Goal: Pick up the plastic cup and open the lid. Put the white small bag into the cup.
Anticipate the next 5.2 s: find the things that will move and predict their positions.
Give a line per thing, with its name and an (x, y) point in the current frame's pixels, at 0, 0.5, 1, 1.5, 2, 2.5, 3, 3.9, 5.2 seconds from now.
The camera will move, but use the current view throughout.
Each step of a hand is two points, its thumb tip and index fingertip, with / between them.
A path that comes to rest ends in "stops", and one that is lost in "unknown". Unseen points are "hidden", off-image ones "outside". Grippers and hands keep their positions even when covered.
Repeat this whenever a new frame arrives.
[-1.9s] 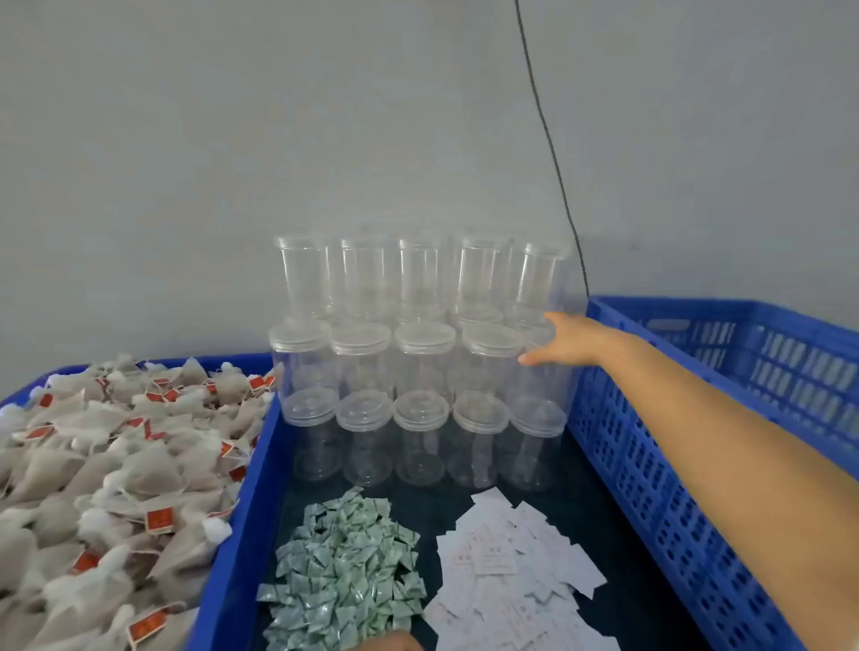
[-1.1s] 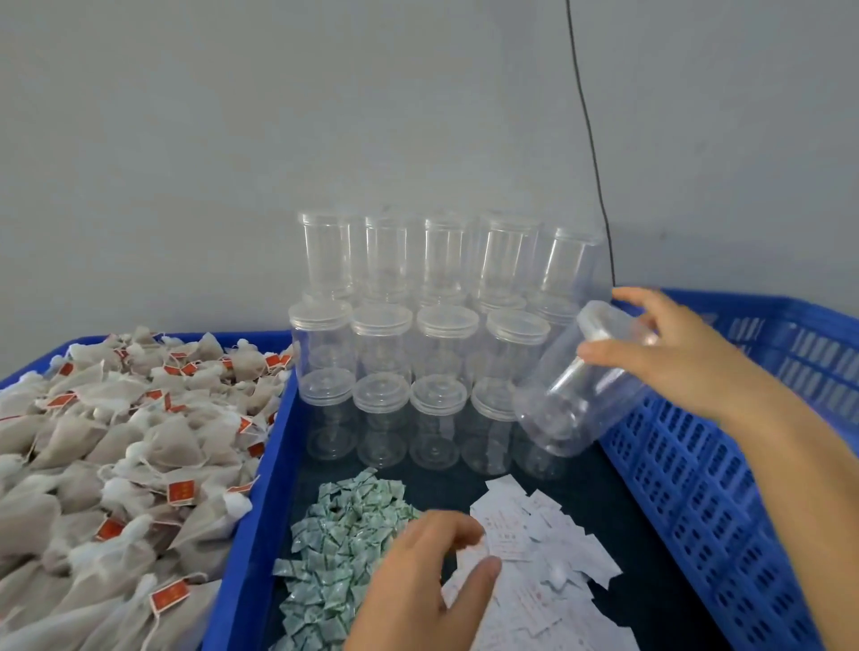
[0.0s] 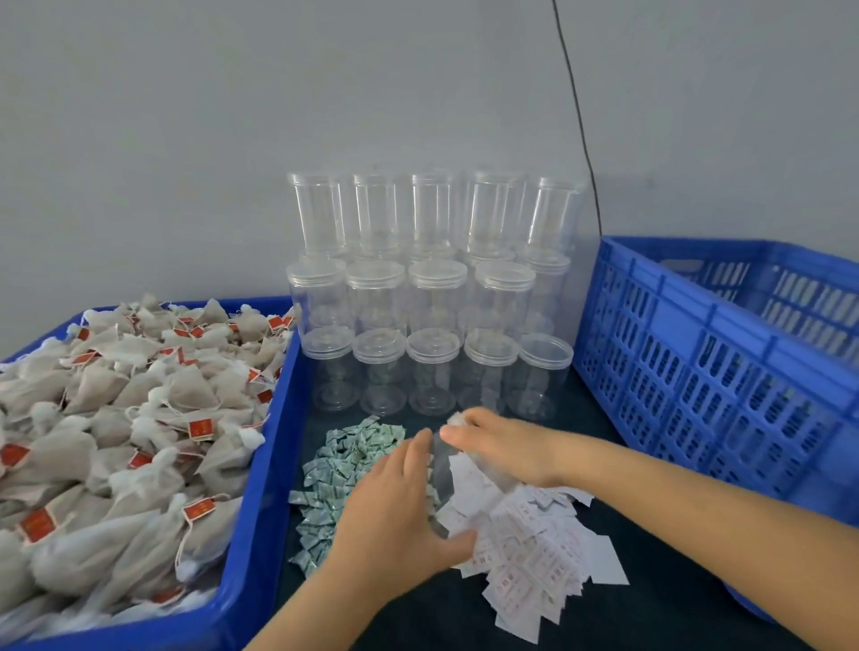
clear plastic cup: (448, 493) (450, 497) (429, 467) (453, 500) (429, 463) (429, 467) (415, 461) (357, 453) (335, 511)
clear round lid: (478, 448) (477, 433) (472, 445) (482, 443) (475, 442) (497, 403) (585, 427) (587, 442) (587, 442)
left hand: (488, 524)/(436, 416) (478, 524)/(457, 431) (462, 508)/(420, 425) (477, 534)/(458, 442) (459, 500)/(419, 426) (461, 516)/(414, 417) (451, 510)/(392, 427) (394, 510)/(329, 422) (230, 399)/(225, 391)
right hand: (437, 425)/(446, 427) (479, 477)/(425, 380) (458, 470)/(434, 411) (505, 504)/(427, 394) (456, 440)/(443, 416) (511, 452)/(459, 366) (572, 428)/(606, 412) (330, 516)/(366, 396) (303, 576)/(343, 455)

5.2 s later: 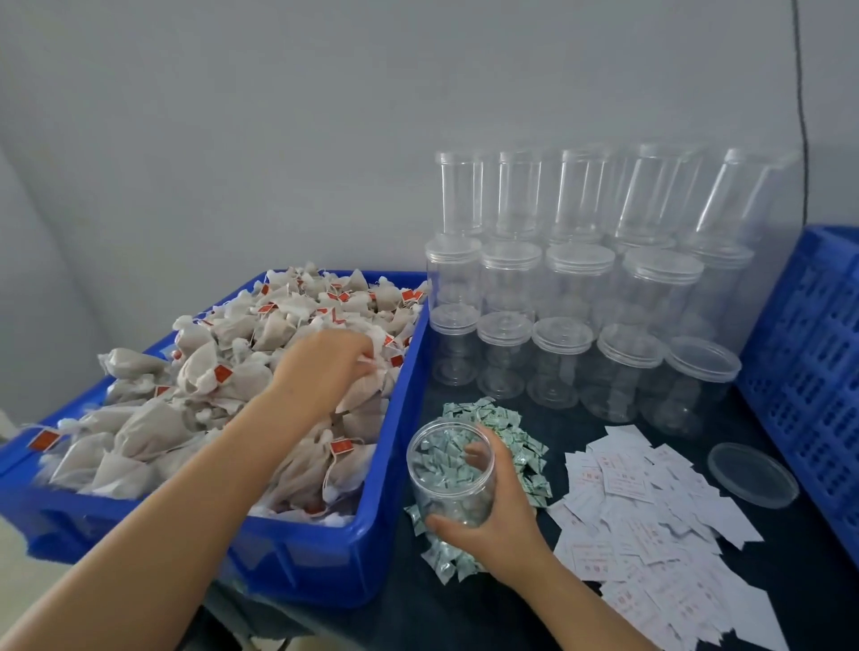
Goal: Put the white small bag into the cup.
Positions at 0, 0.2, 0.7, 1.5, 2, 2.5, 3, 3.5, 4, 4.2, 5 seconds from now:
white tea bag with red tag: (362, 346) (362, 335) (451, 451) (462, 492) (461, 512) (462, 510) (461, 511) (461, 513) (463, 513) (464, 513) hidden
white tea bag with red tag: hidden hidden hidden hidden hidden (362, 340) (363, 341) (409, 336) (463, 431) (462, 456) (469, 505)
left hand: (374, 357)/(369, 350) (372, 341)/(371, 321) (468, 436)/(478, 425) (477, 457)/(457, 446) (394, 338)/(376, 313) (394, 359)/(359, 348) (383, 333)/(371, 335) (407, 319)/(405, 312) (463, 423)/(482, 415) (461, 439)/(469, 442) (463, 429)/(463, 436)

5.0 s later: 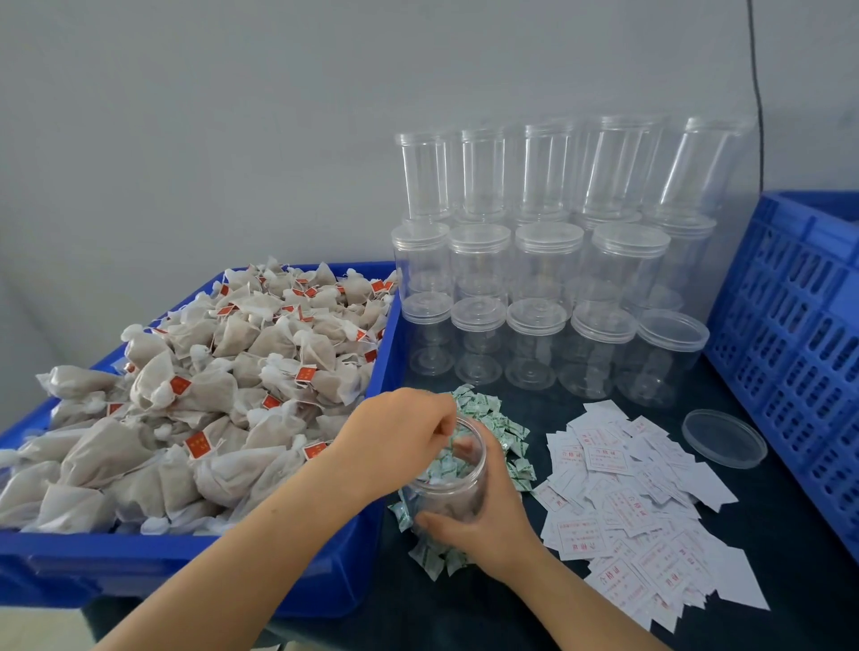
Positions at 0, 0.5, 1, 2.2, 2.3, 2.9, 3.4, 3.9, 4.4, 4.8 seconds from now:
white tea bag with red tag: hidden hidden hidden (356, 339) (391, 355) (448, 457) (457, 473) (463, 481) stops
left hand: (442, 421)/(442, 429) (321, 372)/(320, 342) (321, 364)/(310, 346) (367, 326)/(363, 297) (397, 341)/(411, 330) (464, 422)/(464, 423) (469, 431)/(461, 430) (366, 378)/(368, 350) (357, 383)/(355, 352) (349, 371)/(348, 350)

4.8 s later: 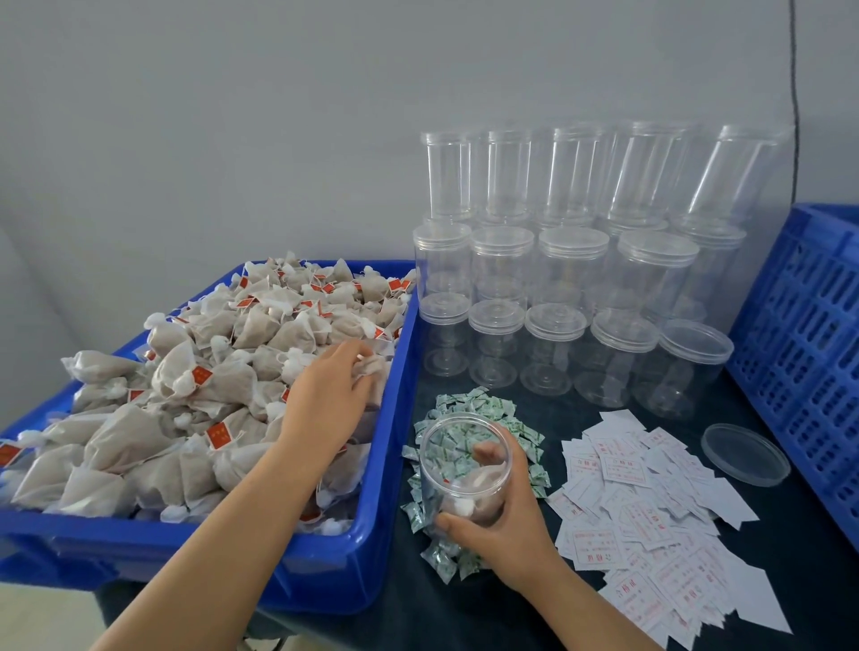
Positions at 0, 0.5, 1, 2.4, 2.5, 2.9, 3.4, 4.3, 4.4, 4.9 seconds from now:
white tea bag with red tag: (370, 369) (415, 366) (471, 466) (470, 472) stops
white tea bag with red tag: hidden hidden hidden hidden hidden hidden hidden (404, 360) (423, 378) (456, 437)
left hand: (368, 368)/(368, 348) (411, 358)/(417, 334) (472, 448)/(490, 444) (467, 392)/(458, 402) (426, 362)/(428, 363) (370, 373)/(373, 366) (323, 370)/(324, 353) (410, 351)/(408, 345) (432, 368)/(432, 362) (476, 430)/(457, 424)

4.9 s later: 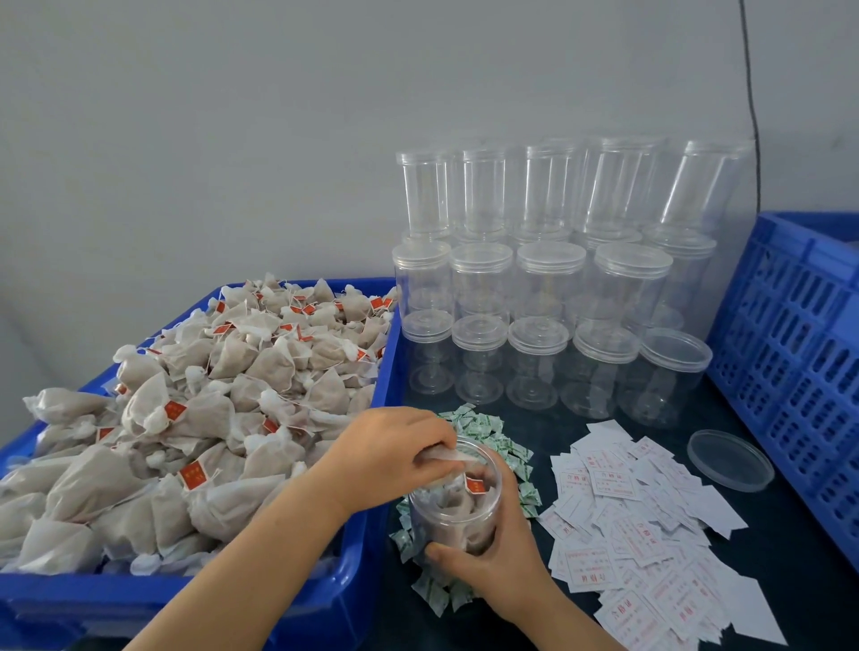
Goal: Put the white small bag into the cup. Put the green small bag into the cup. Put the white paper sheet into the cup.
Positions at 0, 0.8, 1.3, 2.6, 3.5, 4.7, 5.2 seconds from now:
clear plastic cup: (455, 501) (454, 505) (452, 504) (482, 506) (509, 502) (784, 572) (794, 572)
white tea bag with red tag: (442, 463) (454, 483) (460, 504) (478, 522) (507, 528) (778, 586) (789, 586)
small green sachet: hidden hidden hidden hidden (517, 500) (782, 564) (791, 564)
left hand: (462, 455)/(443, 449) (484, 474)/(454, 463) (491, 531)/(432, 517) (468, 463)/(467, 458) (516, 476)/(513, 485) (624, 495)/(599, 490) (630, 478)/(601, 468)
right hand: (418, 544)/(470, 444) (420, 543)/(471, 445) (418, 549)/(465, 450) (459, 554)/(486, 452) (479, 557)/(510, 444) (743, 647)/(803, 515) outside/(819, 517)

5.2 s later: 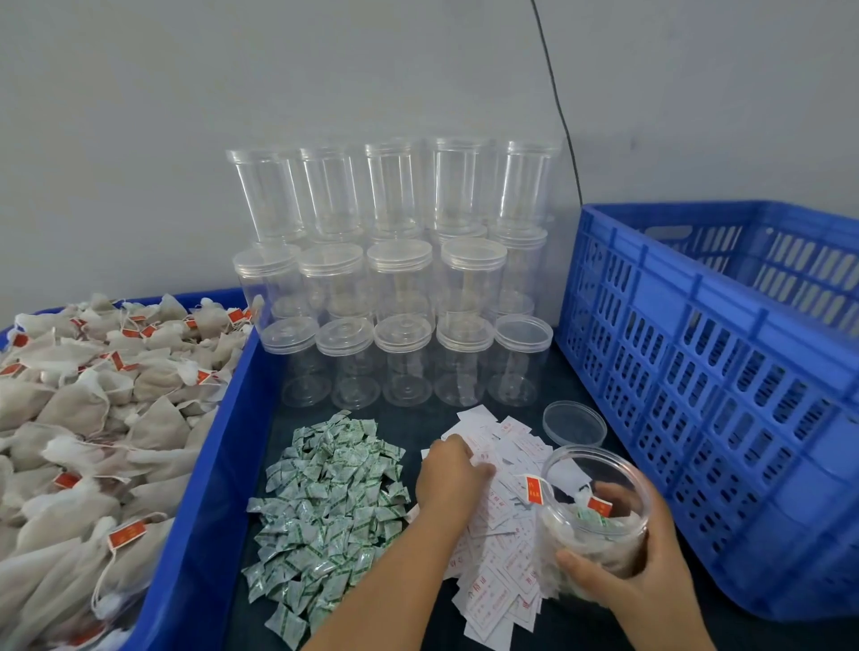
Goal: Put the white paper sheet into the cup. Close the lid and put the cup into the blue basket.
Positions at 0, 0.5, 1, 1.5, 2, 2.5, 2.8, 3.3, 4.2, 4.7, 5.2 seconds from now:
clear plastic cup: (589, 523) (598, 523) (600, 524) (596, 523) (599, 521) (689, 403) (790, 314) (776, 274) (798, 421) hidden hidden
white tea bag with red tag: (585, 537) (594, 538) (599, 544) (596, 543) (598, 532) (675, 425) (791, 334) (763, 273) hidden hidden hidden
white paper slip: (472, 450) (489, 414) (602, 504) (592, 524) (606, 514) (701, 430) (803, 329) (802, 255) hidden hidden hidden
left hand: (491, 458)/(467, 454) (484, 405)/(486, 412) (599, 469)/(600, 458) (598, 455)/(582, 441) (627, 587)/(611, 474) (722, 480)/(645, 339) (782, 306)/(731, 202) outside/(787, 121) (752, 322)/(738, 300) (687, 377)/(680, 370) (595, 382)/(593, 384)
right hand: (557, 605)/(608, 470) (556, 587)/(617, 474) (536, 585)/(588, 474) (552, 584)/(598, 471) (586, 547)/(631, 413) (716, 454)/(632, 332) (825, 311)/(699, 230) (834, 216)/(750, 170) (815, 390)/(804, 384) unknown

